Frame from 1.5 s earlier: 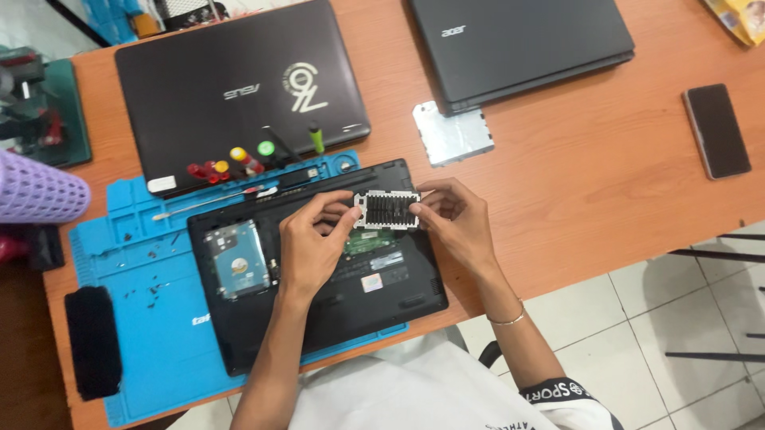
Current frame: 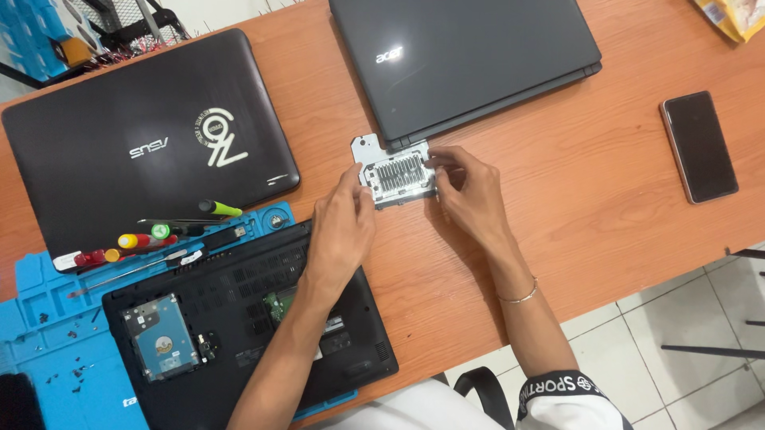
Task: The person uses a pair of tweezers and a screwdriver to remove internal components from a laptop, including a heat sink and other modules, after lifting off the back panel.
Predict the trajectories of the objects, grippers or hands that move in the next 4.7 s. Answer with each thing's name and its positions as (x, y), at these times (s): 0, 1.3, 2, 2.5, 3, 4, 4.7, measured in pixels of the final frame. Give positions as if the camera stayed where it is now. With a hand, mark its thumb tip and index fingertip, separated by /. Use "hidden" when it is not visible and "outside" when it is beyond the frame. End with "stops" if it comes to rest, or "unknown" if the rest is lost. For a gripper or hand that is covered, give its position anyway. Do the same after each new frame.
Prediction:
left hand: (364, 189)/(356, 164) (359, 190)/(357, 170) (360, 193)/(356, 174) (359, 193)/(357, 173) (358, 195)/(357, 177) (249, 296)/(245, 299) (216, 425)/(209, 409)
right hand: (440, 169)/(429, 150) (424, 183)/(424, 144) (427, 182)/(427, 143) (431, 175)/(429, 142) (432, 175)/(431, 143) (352, 266)/(348, 248) (316, 410)/(299, 348)

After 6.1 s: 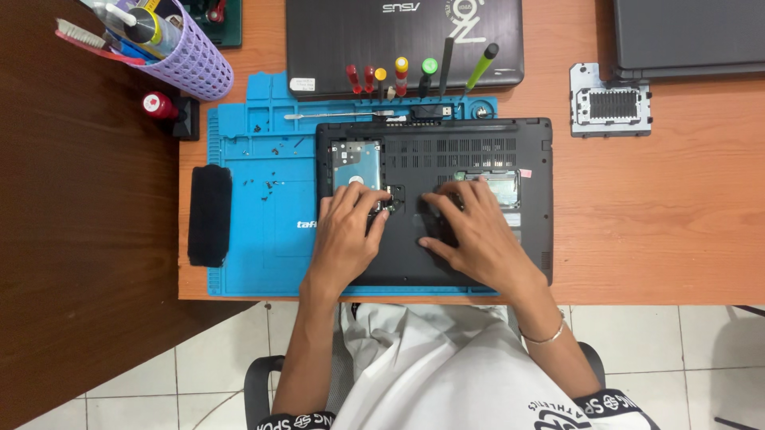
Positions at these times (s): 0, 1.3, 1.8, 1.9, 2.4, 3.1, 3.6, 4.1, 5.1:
black laptop back panel with copper lining: (434, 203) (434, 203) (434, 203) (434, 203) (434, 203) (434, 203) (434, 203) (418, 200) (417, 202)
left hand: (385, 213)/(386, 197) (383, 216)/(381, 193) (382, 214)/(378, 200) (380, 213)/(378, 198) (379, 215)/(382, 199) (413, 256)/(406, 221) (443, 251)/(442, 211) (465, 298)/(483, 202) (501, 293)/(489, 207)
right hand: (423, 244)/(426, 197) (401, 237)/(391, 203) (410, 240)/(406, 194) (419, 240)/(415, 191) (460, 258)/(467, 197) (452, 256)/(464, 197) (520, 209)/(544, 176) (542, 208)/(545, 195) (564, 188)/(544, 203)

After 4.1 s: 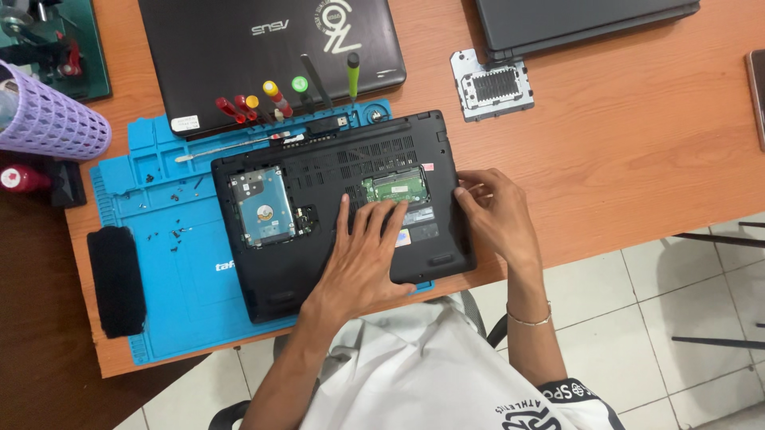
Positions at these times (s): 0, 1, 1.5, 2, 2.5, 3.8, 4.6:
black laptop back panel with copper lining: (344, 216) (351, 218) (360, 211) (358, 213) (354, 211) (325, 245) (316, 247)
left hand: (415, 297)/(402, 202) (447, 281)/(410, 204) (453, 284)/(439, 207) (447, 278)/(425, 206) (463, 239)/(421, 195) (247, 289)/(228, 288) (240, 275)/(223, 282)
right hand: (458, 189)/(459, 175) (472, 164)/(461, 182) (478, 160)/(465, 178) (474, 169)/(463, 176) (474, 171)/(462, 176) (388, 318)/(337, 229) (349, 289)/(330, 218)

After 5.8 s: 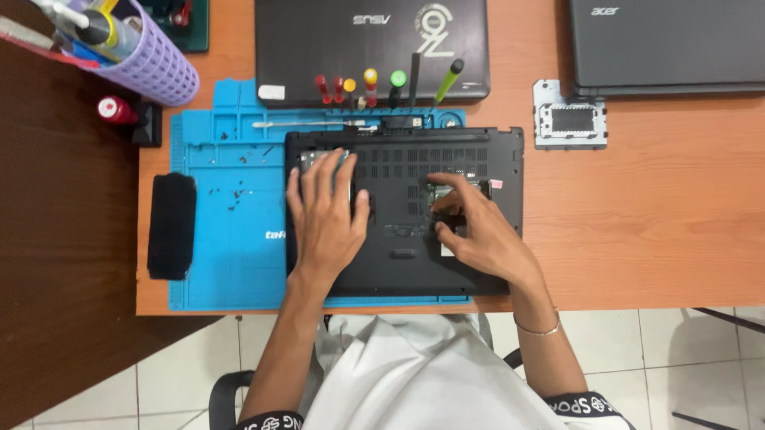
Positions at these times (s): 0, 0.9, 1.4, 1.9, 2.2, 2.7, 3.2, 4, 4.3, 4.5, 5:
black laptop back panel with copper lining: (404, 213) (407, 207) (416, 204) (414, 205) (414, 210) (413, 216) (415, 214) (402, 206) (402, 193) (412, 194) (421, 279)
left hand: (362, 194)/(350, 156) (396, 140)/(385, 122) (387, 139)/(377, 116) (367, 142)/(357, 120) (308, 164)/(290, 140) (302, 188)/(288, 169) (298, 186)/(287, 161) (274, 194)/(263, 171) (262, 194)/(253, 169) (238, 202)/(243, 184) (222, 280)/(255, 225)
right hand: (439, 228)/(432, 178) (522, 189)/(535, 163) (528, 188)/(532, 175) (524, 189)/(533, 171) (518, 197)/(532, 169) (520, 195)/(527, 169) (526, 195)/(532, 169) (544, 198)/(543, 161) (560, 193)/(552, 172) (598, 206)/(584, 191) (576, 254)/(584, 209)

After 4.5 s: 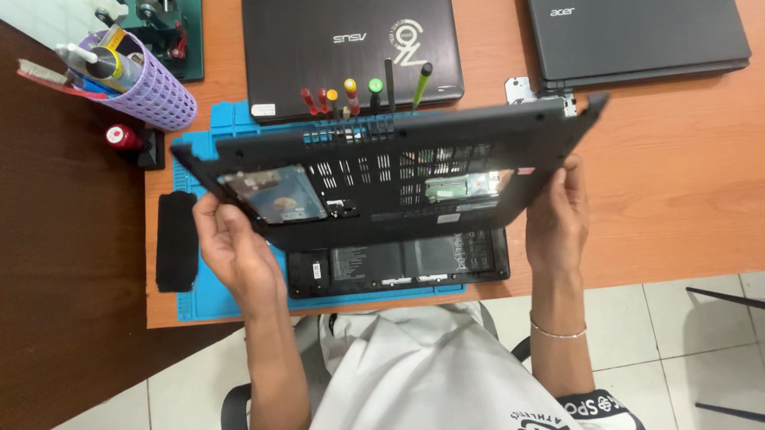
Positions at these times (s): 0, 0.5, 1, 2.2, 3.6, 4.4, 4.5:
black laptop back panel with copper lining: (385, 179) (402, 255) (391, 240) (519, 214) (685, 203) stops
left hand: (226, 203)/(230, 188) (216, 274)/(243, 222) (249, 274)/(256, 237) (412, 221)/(406, 200) (605, 212)/(585, 192) (600, 209)/(577, 183) (600, 208)/(576, 181)
right hand: (559, 171)/(546, 160) (545, 218)/(548, 176) (509, 226)/(509, 183) (645, 224)/(650, 194) outside outside outside

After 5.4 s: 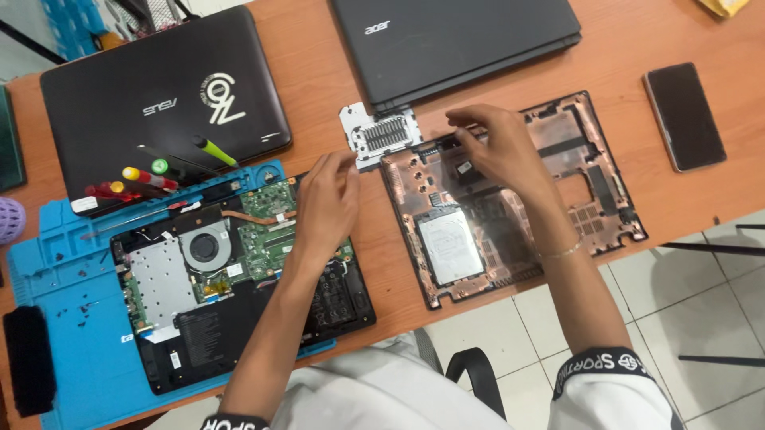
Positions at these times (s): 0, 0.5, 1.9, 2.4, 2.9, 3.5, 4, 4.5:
small vented RAM cover: (384, 135) (383, 138) (347, 136) stops
silver drive cover plate with tab: (380, 136) (379, 139) (344, 137) stops
left hand: (353, 168)/(353, 156) (344, 142)/(341, 128) (313, 144)/(305, 117) (315, 156)/(301, 125) (316, 157)/(304, 131) (316, 156)/(303, 136) stops
right hand: (457, 132)/(450, 114) (425, 129)/(417, 113) (395, 143)/(386, 117) (388, 150)/(380, 117) (384, 155)/(380, 119) stops

